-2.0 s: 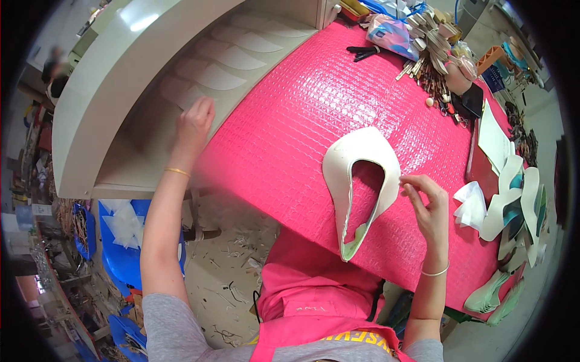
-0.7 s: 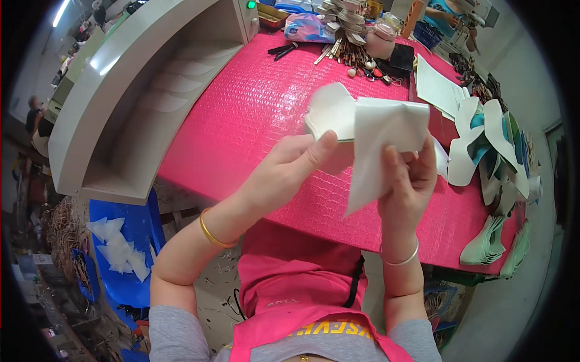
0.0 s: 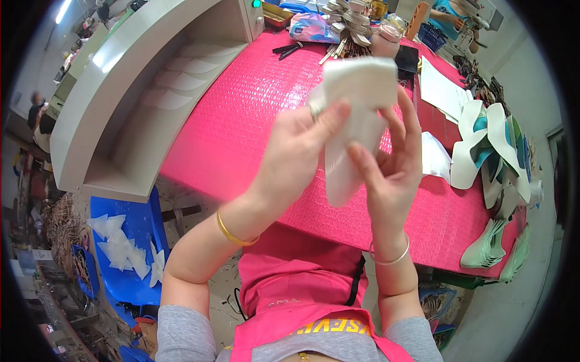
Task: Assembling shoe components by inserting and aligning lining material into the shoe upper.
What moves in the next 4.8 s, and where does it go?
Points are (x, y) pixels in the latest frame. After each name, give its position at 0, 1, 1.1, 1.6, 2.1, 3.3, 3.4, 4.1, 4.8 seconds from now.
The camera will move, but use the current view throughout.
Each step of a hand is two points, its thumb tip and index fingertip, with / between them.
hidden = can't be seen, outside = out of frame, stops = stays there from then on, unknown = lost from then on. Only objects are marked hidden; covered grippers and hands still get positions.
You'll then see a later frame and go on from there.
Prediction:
white shoe upper with green and teal lining: (319, 101) (342, 78) (348, 105) (341, 130) (342, 142) (308, 121) (310, 123) (309, 113) (297, 117)
translucent white heel stiffener sheet: (357, 118) (383, 114) (375, 129) (346, 158) (347, 176) (300, 139) (302, 140) (336, 142) (282, 130)
left hand: (345, 102)/(363, 112) (359, 134)/(365, 124) (348, 158)/(358, 150) (334, 197)/(339, 186) (347, 186)/(351, 158) (266, 116)/(288, 121) (268, 117)/(290, 122) (340, 187)/(336, 174) (287, 148)/(253, 124)
right hand: (354, 146)/(398, 98) (385, 113)/(390, 102) (385, 120)/(390, 110) (355, 123)/(357, 118) (374, 128)/(381, 127) (300, 162)/(297, 152) (296, 162)/(293, 151) (367, 123)/(344, 145) (287, 146)/(292, 134)

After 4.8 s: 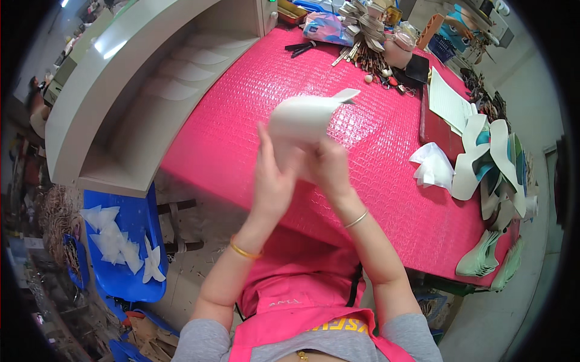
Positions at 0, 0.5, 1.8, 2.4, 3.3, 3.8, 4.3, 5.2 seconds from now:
white shoe upper with green and teal lining: (308, 118) (284, 147) (326, 127) (325, 144) (316, 161) (321, 133) (304, 157) (304, 162)
left hand: (299, 150)/(264, 123) (260, 134)/(241, 132) (310, 157)/(329, 139) (298, 158)/(327, 152) (318, 191)/(321, 182) (323, 175)/(320, 173) (320, 181)/(310, 174) (335, 202)/(342, 181)
right hand: (298, 147)/(304, 135) (291, 110)/(299, 117) (346, 74)/(346, 90) (329, 95)/(353, 113) (356, 183)/(353, 178) (357, 168)/(351, 158) (340, 179)/(341, 167) (345, 170)/(348, 165)

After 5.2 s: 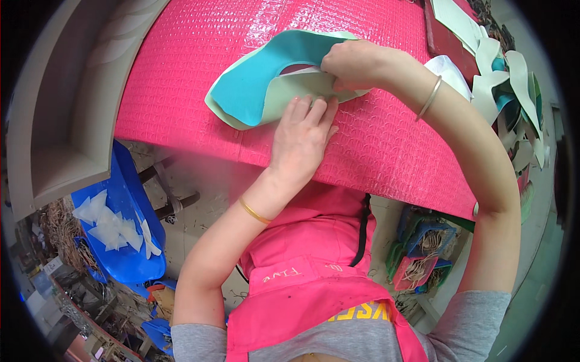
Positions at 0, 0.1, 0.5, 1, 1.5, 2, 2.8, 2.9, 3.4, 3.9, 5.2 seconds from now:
white shoe upper with green and teal lining: (283, 80) (282, 79) (293, 68) (374, 48) (377, 56) (381, 54) (340, 69) (343, 65) (349, 67) (343, 76) (348, 72)
left hand: (332, 127)/(338, 98) (338, 126)/(343, 98) (350, 120)/(354, 92) (369, 101)/(371, 83) (356, 112)/(360, 95) (373, 107)/(375, 84) (297, 135)/(297, 126) (301, 134)/(302, 125) (317, 142)/(326, 118) (303, 149)/(305, 142) (343, 138)/(343, 107)
right hand: (341, 85)/(343, 79) (342, 85)/(344, 78) (354, 81)/(351, 73) (374, 67)/(361, 58) (362, 62)/(354, 51) (380, 72)/(371, 62) (337, 109)/(328, 90) (331, 108)/(319, 86) (330, 101)/(322, 87) (361, 106)/(350, 91) (337, 84)/(334, 76)

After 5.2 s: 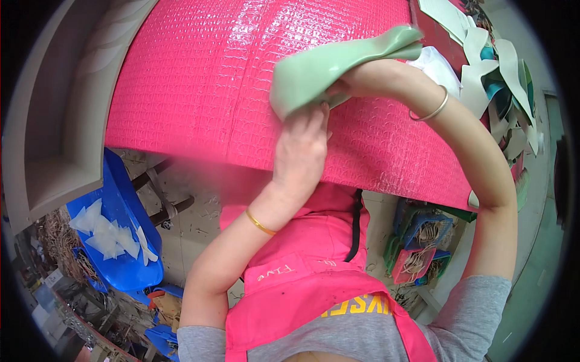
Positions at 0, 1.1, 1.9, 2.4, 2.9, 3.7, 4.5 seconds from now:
white shoe upper with green and teal lining: (331, 69) (342, 73) (338, 64) (340, 65) (340, 100) (324, 70) (334, 69)
left hand: (329, 136)/(327, 105) (334, 131)/(332, 104) (347, 120)/(341, 94) (353, 119)/(345, 89) (281, 139)/(282, 132) (324, 160)/(327, 141) (352, 159)/(364, 127)
right hand: (321, 82)/(317, 74) (331, 77)/(328, 70) (351, 78)/(354, 70) (357, 70)/(347, 53) (332, 140)/(323, 115) (382, 132)/(380, 124) (383, 150)/(378, 140)

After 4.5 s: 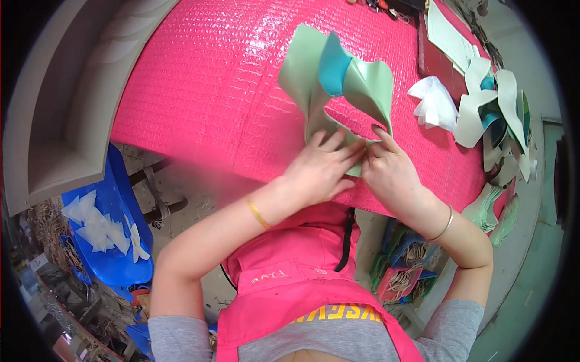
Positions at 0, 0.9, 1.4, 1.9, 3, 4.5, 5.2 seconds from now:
white shoe upper with green and teal lining: (340, 92) (290, 118) (315, 136) (311, 144) (321, 161) stops
left hand: (348, 178)/(362, 150) (268, 78)/(252, 81) (279, 90)/(263, 95) (318, 102)/(298, 76) (283, 167)/(284, 153) (318, 193)/(314, 166) (315, 187)/(313, 159)
right hand: (378, 172)/(374, 162) (312, 114)/(301, 102) (356, 128)/(346, 118) (342, 135)/(333, 125) (344, 144)/(333, 131) (306, 134)/(298, 123) (313, 132)/(312, 122)

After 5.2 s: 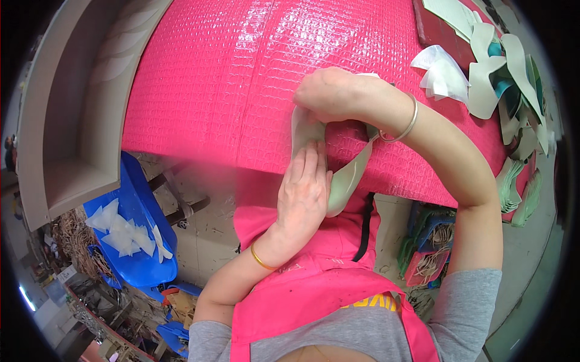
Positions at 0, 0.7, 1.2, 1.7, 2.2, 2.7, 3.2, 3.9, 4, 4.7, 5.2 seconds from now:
white shoe upper with green and teal lining: (328, 147) (326, 149) (340, 144) (338, 148) (340, 152) (341, 149) (345, 149) (346, 143) (345, 145) (344, 145) (349, 141)
left hand: (326, 172)/(320, 143) (282, 152)/(283, 134) (300, 122)/(290, 128) (320, 174)/(319, 149) (323, 171)/(321, 142) (321, 164)/(319, 136) (323, 155)/(320, 126) (324, 138)/(327, 113) (323, 136)/(327, 111) (334, 133)/(336, 108) (333, 130)/(335, 111)
right hand: (318, 116)/(317, 106) (322, 124)/(317, 113) (353, 148)/(350, 146) (317, 128)/(310, 115) (318, 115)/(311, 106) (325, 111)/(324, 102) (318, 105)/(318, 95) (335, 96)/(337, 83) (333, 96)/(335, 84) (344, 95)/(352, 83) (366, 104)/(363, 95)

